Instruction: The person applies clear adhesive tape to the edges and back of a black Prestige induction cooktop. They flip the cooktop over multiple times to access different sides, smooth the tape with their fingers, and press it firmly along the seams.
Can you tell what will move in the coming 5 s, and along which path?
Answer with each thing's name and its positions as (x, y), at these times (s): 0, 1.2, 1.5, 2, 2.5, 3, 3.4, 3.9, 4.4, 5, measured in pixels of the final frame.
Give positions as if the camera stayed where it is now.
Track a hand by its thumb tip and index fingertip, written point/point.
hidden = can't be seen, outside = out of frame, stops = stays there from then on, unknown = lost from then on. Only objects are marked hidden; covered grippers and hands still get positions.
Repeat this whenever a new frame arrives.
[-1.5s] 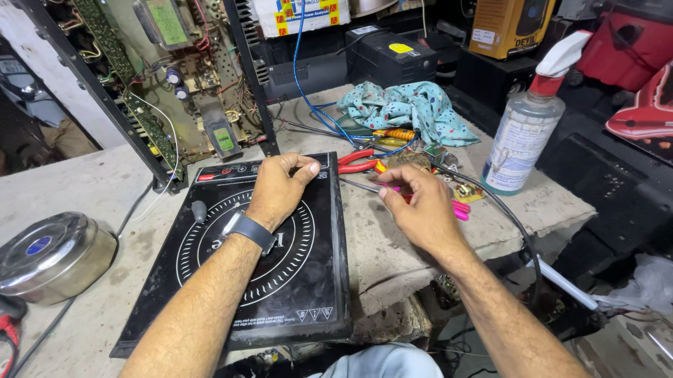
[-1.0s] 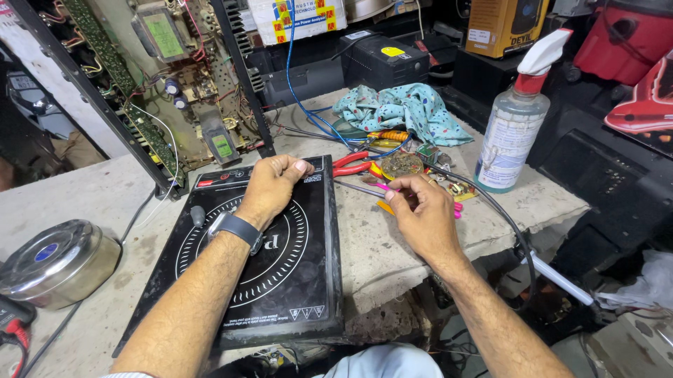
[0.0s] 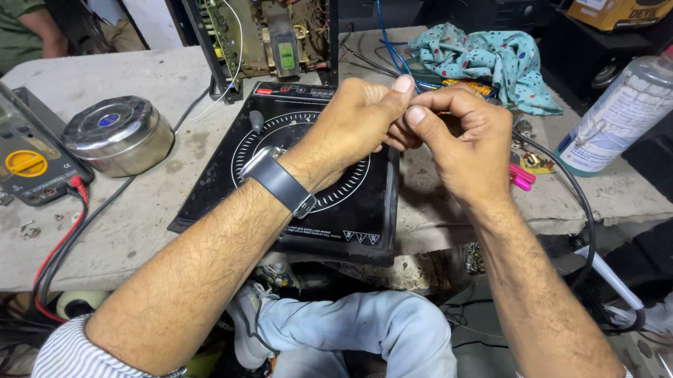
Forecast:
left hand: (412, 80)/(419, 127) (248, 254)/(226, 205) (237, 251)/(219, 208) (234, 250)/(217, 207) (233, 246)/(220, 207) (239, 244)/(225, 206) (241, 247)/(225, 206) (240, 247)/(223, 205) (243, 250)/(223, 203) (248, 251)/(228, 201)
right hand: (416, 113)/(417, 109) (247, 238)/(242, 226) (247, 242)/(234, 232) (265, 249)/(238, 230) (270, 269)/(251, 235) (297, 287)/(272, 238) (292, 274)/(278, 222) (308, 292)/(306, 239) (262, 325)/(253, 236) (282, 319)/(259, 240)

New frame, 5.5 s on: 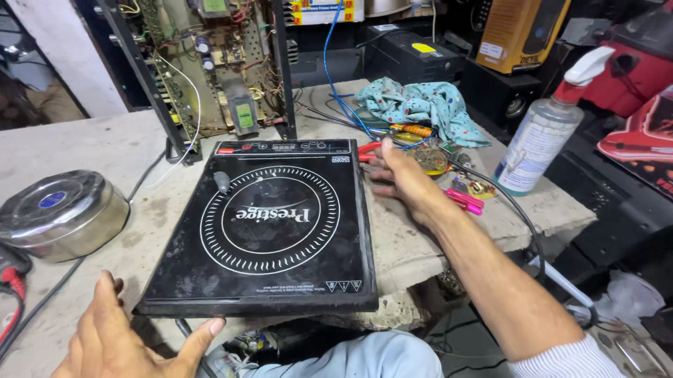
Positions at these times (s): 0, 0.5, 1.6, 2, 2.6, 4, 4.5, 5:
left hand: (210, 332)/(102, 283) (188, 311)/(156, 275) (263, 301)/(238, 244) (319, 318)/(321, 269) (304, 315)/(312, 281) (324, 325)/(319, 267) (309, 296)/(316, 273) (309, 275)/(309, 278)
right hand: (386, 140)/(373, 151) (370, 114)/(364, 139) (403, 293)/(411, 253) (354, 245)/(358, 214) (345, 228)/(338, 139) (349, 307)/(380, 213) (326, 360)/(345, 265) (373, 331)/(363, 250)

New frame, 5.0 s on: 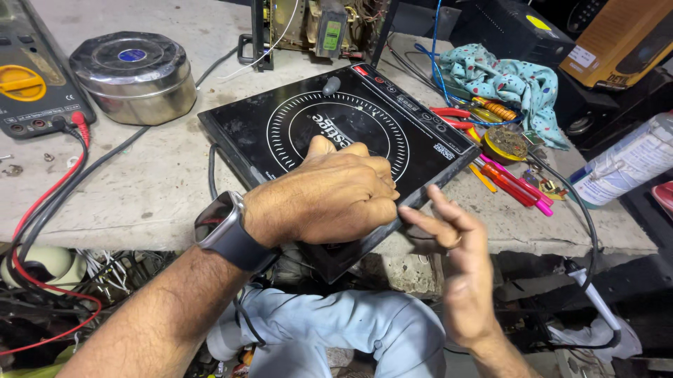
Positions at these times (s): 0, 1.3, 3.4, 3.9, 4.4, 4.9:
left hand: (385, 213)/(375, 217) (373, 214)/(394, 197) (349, 195)/(345, 146) (210, 326)/(192, 313) (351, 355)/(346, 329) (425, 309)/(419, 277)
right hand: (447, 283)/(434, 207) (394, 247)/(475, 166) (562, 226)/(568, 195) (459, 273)/(446, 264) (404, 207)/(402, 193) (430, 322)/(438, 308)

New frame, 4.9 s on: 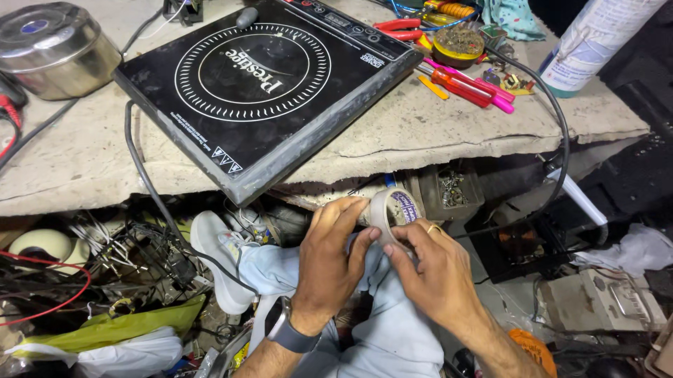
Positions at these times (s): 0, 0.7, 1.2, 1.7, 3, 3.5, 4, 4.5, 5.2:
roll of clear adhesive tape: (395, 215) (429, 200) (428, 123) (460, 134) (413, 183) (405, 185) (395, 188) (396, 206) (368, 218)
left hand: (375, 234)/(364, 203) (402, 112)/(381, 112) (382, 21)/(371, 29) (431, 60)/(424, 61) (349, 95)/(341, 92) (366, 131)/(368, 84) (337, 162)/(360, 85) (314, 169)/(356, 88) (328, 153)/(356, 84)
right hand: (389, 247)/(398, 233) (462, 223)/(430, 190) (471, 110)/(455, 73) (506, 121)/(491, 88) (442, 163)/(448, 151) (436, 166)/(442, 151) (414, 159)/(415, 156) (403, 185)/(394, 174) (384, 194)/(385, 195)

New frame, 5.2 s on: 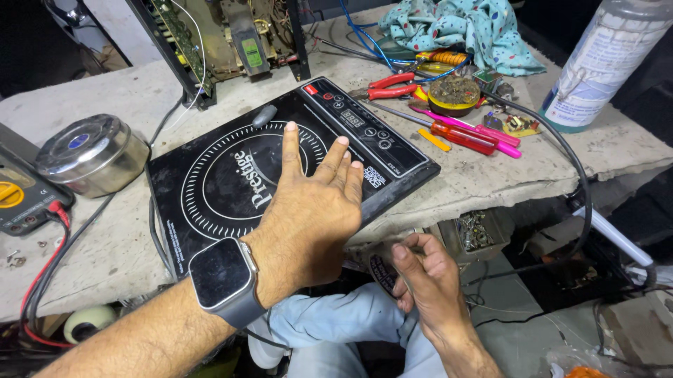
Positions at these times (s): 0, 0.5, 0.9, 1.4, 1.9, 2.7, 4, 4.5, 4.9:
black Prestige induction cooktop: (267, 185) (267, 185) (267, 185) (267, 185) (267, 185) (263, 188) (204, 75) (212, 59) (221, 53)
roll of clear adhesive tape: (386, 273) (368, 261) (369, 270) (366, 267) (377, 262) (372, 262) (279, 127) (277, 136) (291, 147)
left hand: (334, 221)/(353, 153) (324, 255)/(352, 164) (376, 230)/(349, 174) (366, 224)/(350, 178) (383, 231)/(347, 164) (360, 208)/(350, 185) outside outside outside
right hand: (399, 248)/(401, 246) (377, 239)/(384, 243) (374, 242)/(372, 244) (372, 239)/(364, 251) (383, 259)/(389, 236) (378, 250)/(369, 267) (307, 109)/(299, 134) (302, 112)/(294, 139) (305, 101)/(305, 137)

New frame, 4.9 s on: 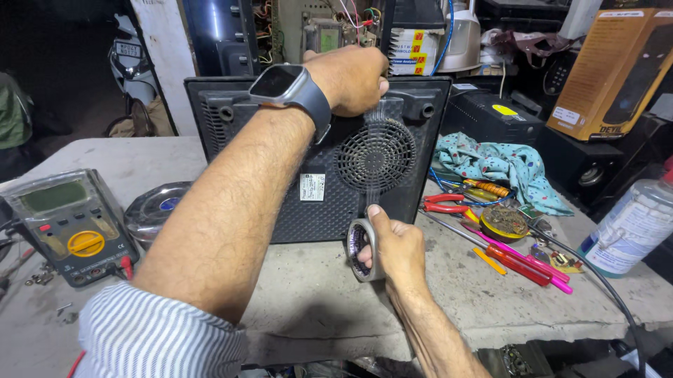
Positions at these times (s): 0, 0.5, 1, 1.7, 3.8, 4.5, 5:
black Prestige induction cooktop: (319, 161) (317, 159) (316, 160) (314, 159) (312, 159) (308, 154) (306, 153)
roll of clear adhesive tape: (364, 250) (369, 241) (371, 244) (379, 240) stops
pale blue corded soldering iron: outside outside outside outside outside (348, 264) (319, 254)
left hand: (382, 87)/(373, 83) (393, 105)/(369, 82) (371, 174)/(368, 73) (371, 187)/(372, 62) (370, 187)/(375, 60) (374, 184)/(375, 64) (375, 184)/(376, 61)
right hand: (375, 209)/(366, 238) (368, 193)/(365, 223) (367, 195)/(367, 227) (396, 198)/(378, 219) outside/(599, 373) (337, 274)/(337, 262) (306, 275)/(306, 271)

